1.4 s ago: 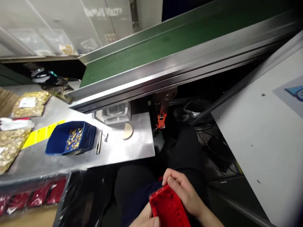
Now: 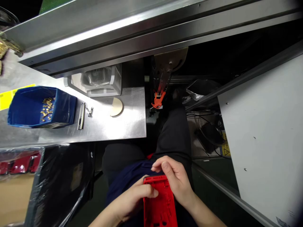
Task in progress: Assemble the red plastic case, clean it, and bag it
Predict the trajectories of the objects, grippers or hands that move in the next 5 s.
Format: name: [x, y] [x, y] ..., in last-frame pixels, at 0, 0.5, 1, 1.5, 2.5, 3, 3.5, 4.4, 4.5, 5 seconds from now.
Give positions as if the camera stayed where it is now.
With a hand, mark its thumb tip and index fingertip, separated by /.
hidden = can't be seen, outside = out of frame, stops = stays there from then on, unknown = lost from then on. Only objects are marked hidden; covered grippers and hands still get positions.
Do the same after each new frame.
red plastic case with black trim: [160, 203] [164, 204] [163, 204] [163, 199] [76, 226] outside outside [135, 221] [135, 222] [133, 223]
metal nail clipper: [89, 112] [89, 112] [89, 112] [89, 112] [89, 112] [92, 116] [116, 168] [134, 194] stops
left hand: [157, 195]/[164, 186] [159, 195]/[163, 185] [159, 193]/[160, 186] [152, 215]/[167, 163] [47, 221]/[103, 180] outside/[105, 191] outside/[129, 185] [132, 222]/[143, 182] [132, 223]/[143, 182] [130, 222]/[143, 185]
right hand: [163, 164]/[156, 172] [170, 162]/[162, 171] [169, 162]/[165, 173] [188, 156]/[183, 158] [87, 114]/[84, 116] [90, 118]/[89, 115] [111, 174]/[109, 167] [134, 199]/[134, 197] stops

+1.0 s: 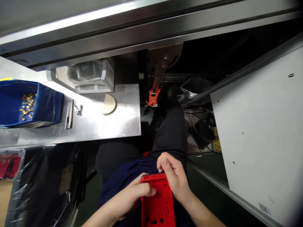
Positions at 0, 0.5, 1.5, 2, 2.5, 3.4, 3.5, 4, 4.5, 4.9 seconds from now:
red plastic case with black trim: [158, 202] [157, 197] outside outside outside [129, 223] [128, 224] [126, 224] stops
metal nail clipper: [78, 108] [78, 108] [78, 108] [82, 115] [110, 168] [129, 195] stops
left hand: [153, 192]/[155, 185] [146, 215]/[162, 161] outside/[94, 183] outside/[96, 194] outside/[123, 186] [126, 224]/[137, 181] [126, 225]/[137, 182] [123, 225]/[137, 185] outside/[136, 184] outside/[138, 185]
right hand: [163, 159]/[160, 171] [183, 153]/[177, 155] [75, 112]/[71, 114] [79, 117]/[77, 114] [102, 176]/[100, 168] [128, 200]/[127, 198] [129, 199]/[128, 197] [128, 200]/[126, 198] [126, 200]/[125, 199] [130, 196]/[128, 196]

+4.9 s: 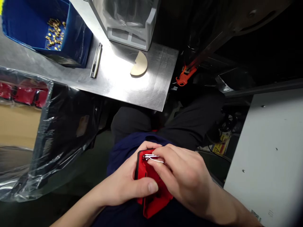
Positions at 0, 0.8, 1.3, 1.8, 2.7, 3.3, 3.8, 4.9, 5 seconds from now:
red plastic case with black trim: [154, 182] [142, 164] [138, 148] [147, 141] [151, 139] [153, 140] stops
metal nail clipper: [153, 158] [157, 99] [149, 94] stops
left hand: [159, 187]/[163, 153] [129, 155]/[145, 133] [143, 137]/[137, 129] [141, 112]/[154, 121] [140, 121]/[151, 119] [149, 130]/[156, 124] [160, 156]/[161, 128] [145, 120]/[154, 121] [145, 123]/[153, 118]
right hand: [158, 160]/[155, 159] [153, 101]/[155, 98] [147, 141]/[149, 138] [151, 158]/[148, 156] [149, 145]/[148, 147] [153, 142]/[151, 142] [164, 135]/[164, 148] [154, 147]/[154, 149] [155, 145]/[153, 147]

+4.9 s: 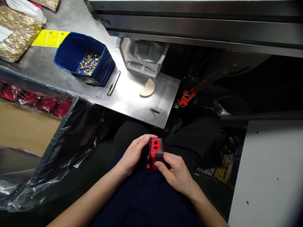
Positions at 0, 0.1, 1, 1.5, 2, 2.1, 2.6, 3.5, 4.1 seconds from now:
red plastic case with black trim: [155, 153] [157, 154] [154, 153] [153, 158] [156, 158] [155, 158] [153, 158] [161, 151] [121, 171]
beige half-round eraser: [148, 88] [148, 88] [148, 88] [148, 88] [148, 88] [148, 88] [148, 88] [148, 88] [144, 92]
left hand: [151, 136]/[158, 138] [150, 138]/[157, 134] [155, 152]/[156, 135] [156, 156]/[155, 141] [157, 160]/[157, 143] [157, 161]/[156, 144] [155, 138]/[156, 143] [132, 128]/[150, 126] [113, 145]/[133, 148]
right hand: [157, 163]/[156, 166] [158, 161]/[155, 163] [155, 151]/[150, 146] [159, 157]/[155, 144] [159, 155]/[160, 140] [160, 157]/[160, 156] [152, 159]/[153, 164] [163, 149]/[153, 148] [153, 95]/[142, 92]

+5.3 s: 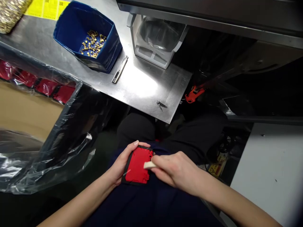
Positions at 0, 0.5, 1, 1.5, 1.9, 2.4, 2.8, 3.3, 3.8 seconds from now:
beige half-round eraser: [150, 165] [145, 165] [139, 171] [141, 166] [141, 166] [176, 135] [137, 167] [141, 169] [143, 169]
right hand: [151, 171]/[156, 171] [147, 169]/[153, 171] [145, 169]/[151, 171] [144, 167]/[153, 168] [145, 166]/[155, 168] [169, 138]/[168, 136] [141, 171]/[148, 171] [142, 168]/[148, 167] [143, 165]/[149, 166]

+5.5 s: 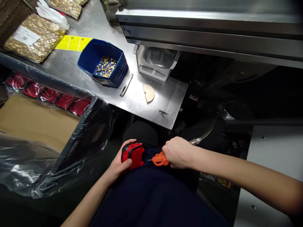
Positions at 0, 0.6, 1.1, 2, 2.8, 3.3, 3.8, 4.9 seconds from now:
red plastic case with black trim: [133, 155] [125, 159] [146, 153] [150, 136] [167, 117] [162, 110] stops
orange air blow gun: hidden [177, 143] [169, 147] [191, 100] stops
clear plastic bag: hidden hidden hidden hidden hidden hidden [155, 62] [141, 107]
left hand: [132, 157]/[134, 139] [124, 158]/[132, 131] [144, 164]/[149, 136] [147, 128]/[148, 123] [162, 90]/[163, 89] [162, 57]/[157, 56] [164, 55]/[159, 57] [129, 99]/[127, 93]

